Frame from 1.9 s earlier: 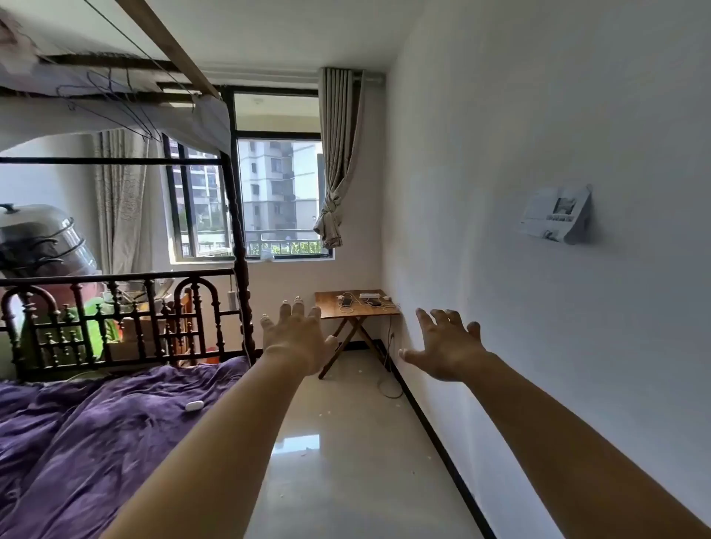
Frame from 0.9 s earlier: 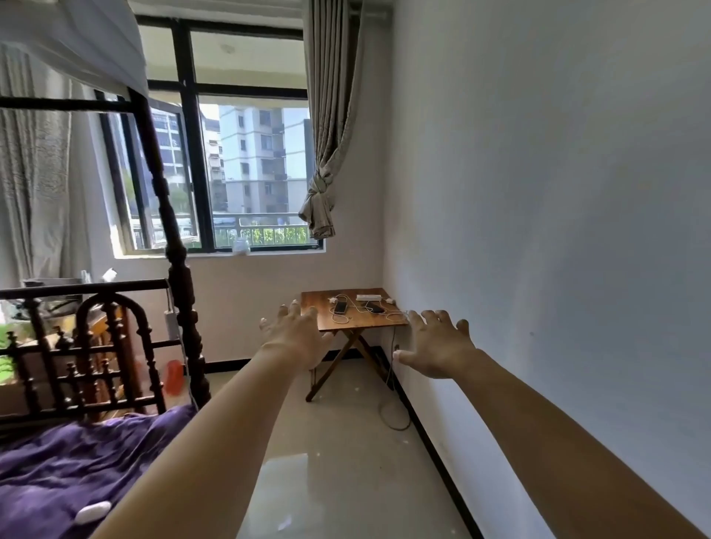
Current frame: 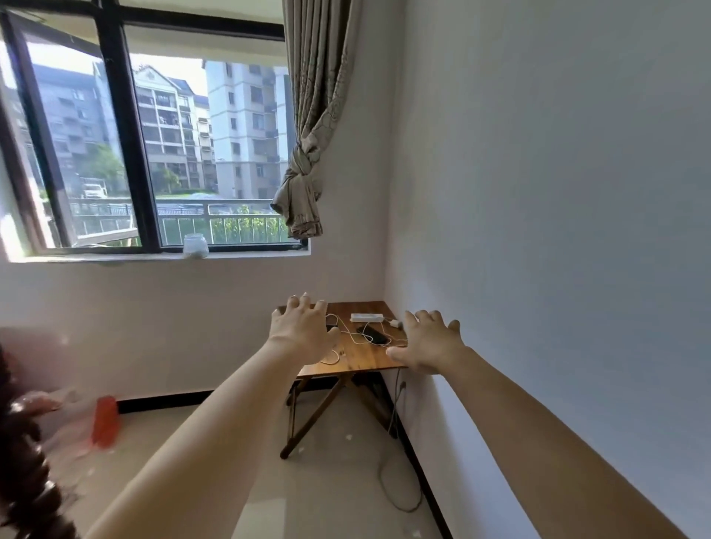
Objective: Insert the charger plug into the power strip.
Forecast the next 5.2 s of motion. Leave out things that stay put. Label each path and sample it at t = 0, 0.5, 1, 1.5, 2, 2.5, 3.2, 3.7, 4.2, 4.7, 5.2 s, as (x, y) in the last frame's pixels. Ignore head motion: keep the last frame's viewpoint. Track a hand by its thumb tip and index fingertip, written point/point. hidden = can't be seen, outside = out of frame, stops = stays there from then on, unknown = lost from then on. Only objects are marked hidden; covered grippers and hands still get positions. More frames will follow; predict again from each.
white charger plug: (396, 323) (396, 323) (396, 323) (396, 323) (396, 323) (393, 321) (373, 310) stops
left hand: (338, 325)/(324, 297) (344, 264)/(338, 249) (366, 266)/(361, 259) (370, 280)/(366, 276) (375, 309)/(374, 307) (376, 328)/(371, 326) (372, 328)/(371, 310) stops
right hand: (389, 345)/(403, 310) (373, 277)/(387, 262) (383, 273)/(392, 261) (383, 282)/(389, 276) (386, 305)/(391, 304) (391, 322)/(393, 318) (372, 306)/(377, 308) (373, 307)/(377, 311) (370, 307)/(376, 308) stops

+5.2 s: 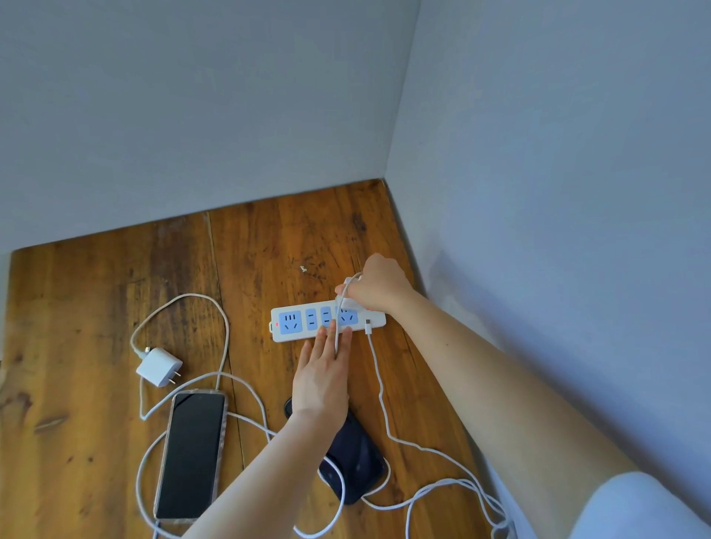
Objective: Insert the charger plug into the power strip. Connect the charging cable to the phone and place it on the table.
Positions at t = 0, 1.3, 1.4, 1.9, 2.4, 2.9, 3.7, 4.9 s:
black phone: (345, 456) (345, 456) (345, 456) (345, 456) (345, 456) (344, 452) outside outside
white charging cable: (390, 437) (388, 428) (389, 429) (411, 509) (424, 483) (430, 485) outside outside
left hand: (342, 376)/(344, 317) (346, 407)/(325, 355) (349, 420)/(320, 370) (353, 517)/(349, 462) (353, 496)/(316, 477) (369, 467)/(336, 466) outside outside
right hand: (336, 287)/(359, 285) (365, 337)/(375, 339) (369, 342)/(365, 351) (422, 475)/(409, 483) outside outside outside outside

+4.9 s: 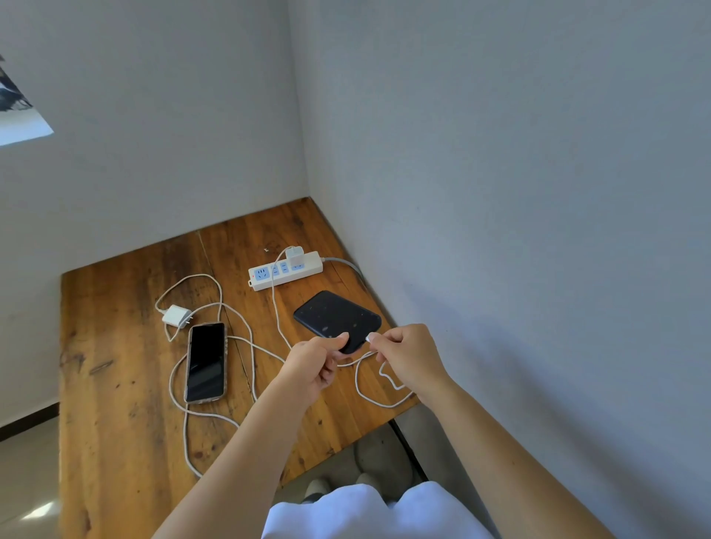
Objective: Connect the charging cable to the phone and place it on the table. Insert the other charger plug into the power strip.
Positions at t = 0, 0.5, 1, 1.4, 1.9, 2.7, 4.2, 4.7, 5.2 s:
black phone: (337, 320) (340, 303) (336, 303) (334, 302) (335, 309) (340, 306) (337, 312) stops
white charging cable: (360, 372) (360, 373) (359, 372) (358, 371) (357, 375) (358, 373) (361, 371) (343, 380) (343, 380)
left hand: (350, 337)/(343, 344) (344, 323)/(345, 323) (339, 324)/(336, 322) (337, 324)/(334, 320) (336, 330)/(334, 327) (342, 327)/(340, 325) (309, 328)/(307, 328) (219, 339)/(202, 329) (216, 330)/(201, 328)
right hand: (370, 331)/(367, 351) (368, 338)/(366, 355) (361, 345)/(359, 356) (359, 345)/(357, 357) (359, 352)/(357, 366) (364, 347)/(366, 363) (360, 344)/(362, 334) (242, 312)/(241, 305) (167, 317)/(181, 307)

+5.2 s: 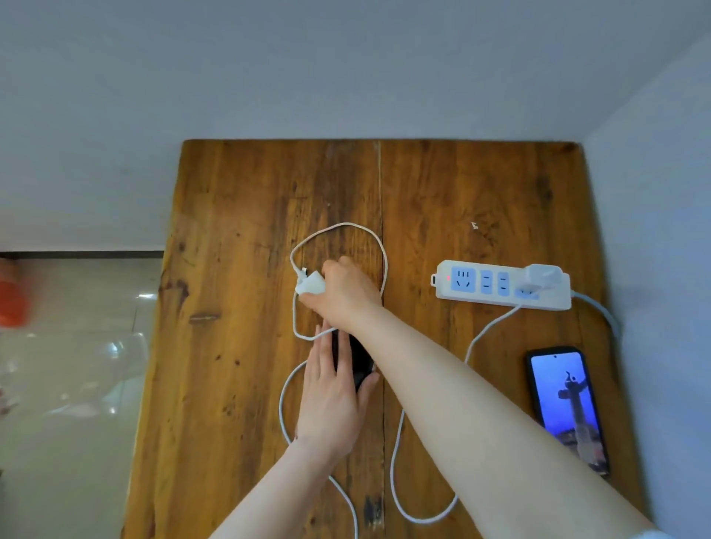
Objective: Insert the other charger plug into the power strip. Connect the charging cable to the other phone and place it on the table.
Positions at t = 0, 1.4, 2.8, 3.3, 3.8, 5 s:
white charger plug: (311, 284) (478, 257) (473, 268) stops
phone in clear case: (351, 372) (351, 372) (351, 372) (351, 372) (345, 371) (405, 500)
white charging cable: (380, 247) (380, 247) (380, 247) (380, 247) (355, 269) outside
left hand: (371, 364)/(343, 327) (464, 331)/(453, 275) (449, 332)/(449, 274) (387, 335)/(356, 286) (380, 356)/(325, 308) (378, 511)/(356, 478)
right hand: (304, 292)/(323, 276) (470, 246)/(487, 248) (462, 263)/(480, 255) (411, 251)/(393, 218) (375, 259)/(370, 253) outside

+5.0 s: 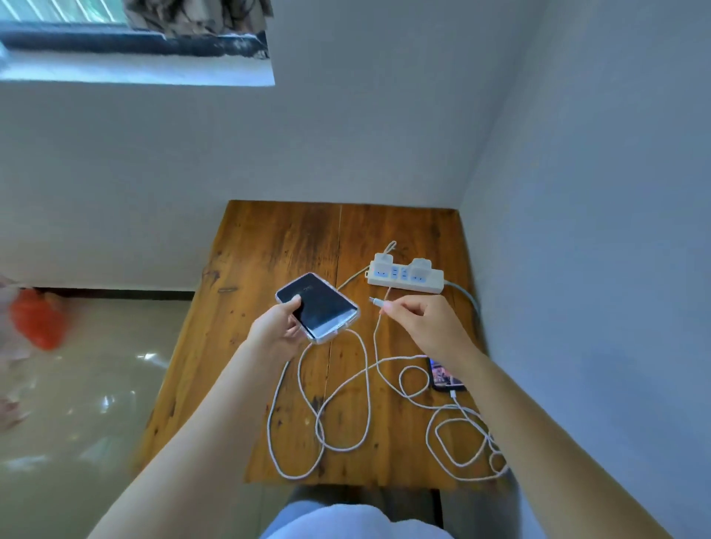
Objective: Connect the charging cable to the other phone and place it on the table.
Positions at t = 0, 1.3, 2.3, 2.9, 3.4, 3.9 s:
phone in clear case: (318, 307) (316, 310) (322, 293) stops
white charging cable: (366, 372) (363, 388) (365, 382) stops
left hand: (305, 303)/(299, 306) (305, 306)/(298, 307) (303, 291)/(308, 289) stops
right hand: (384, 303)/(378, 316) (352, 331)/(353, 349) (355, 331)/(355, 333) (356, 334)/(357, 335) stops

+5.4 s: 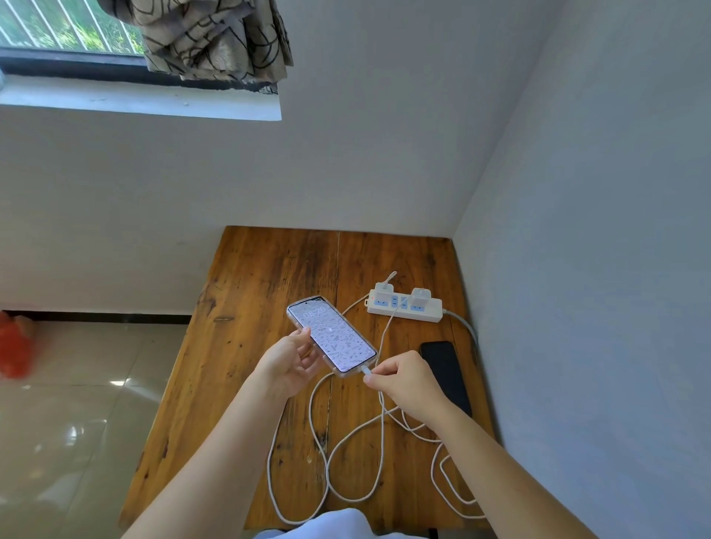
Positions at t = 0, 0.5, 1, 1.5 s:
phone in clear case: (331, 336) (318, 335) (310, 329) (306, 327)
white charging cable: (377, 415) (363, 401) (347, 402) (338, 406)
left hand: (313, 332)/(317, 328) (305, 340)/(303, 328) (300, 335)/(302, 326) (297, 338)/(296, 324)
right hand: (364, 374)/(364, 377) (349, 363)/(345, 365) (333, 360)/(331, 359) (319, 360)/(320, 360)

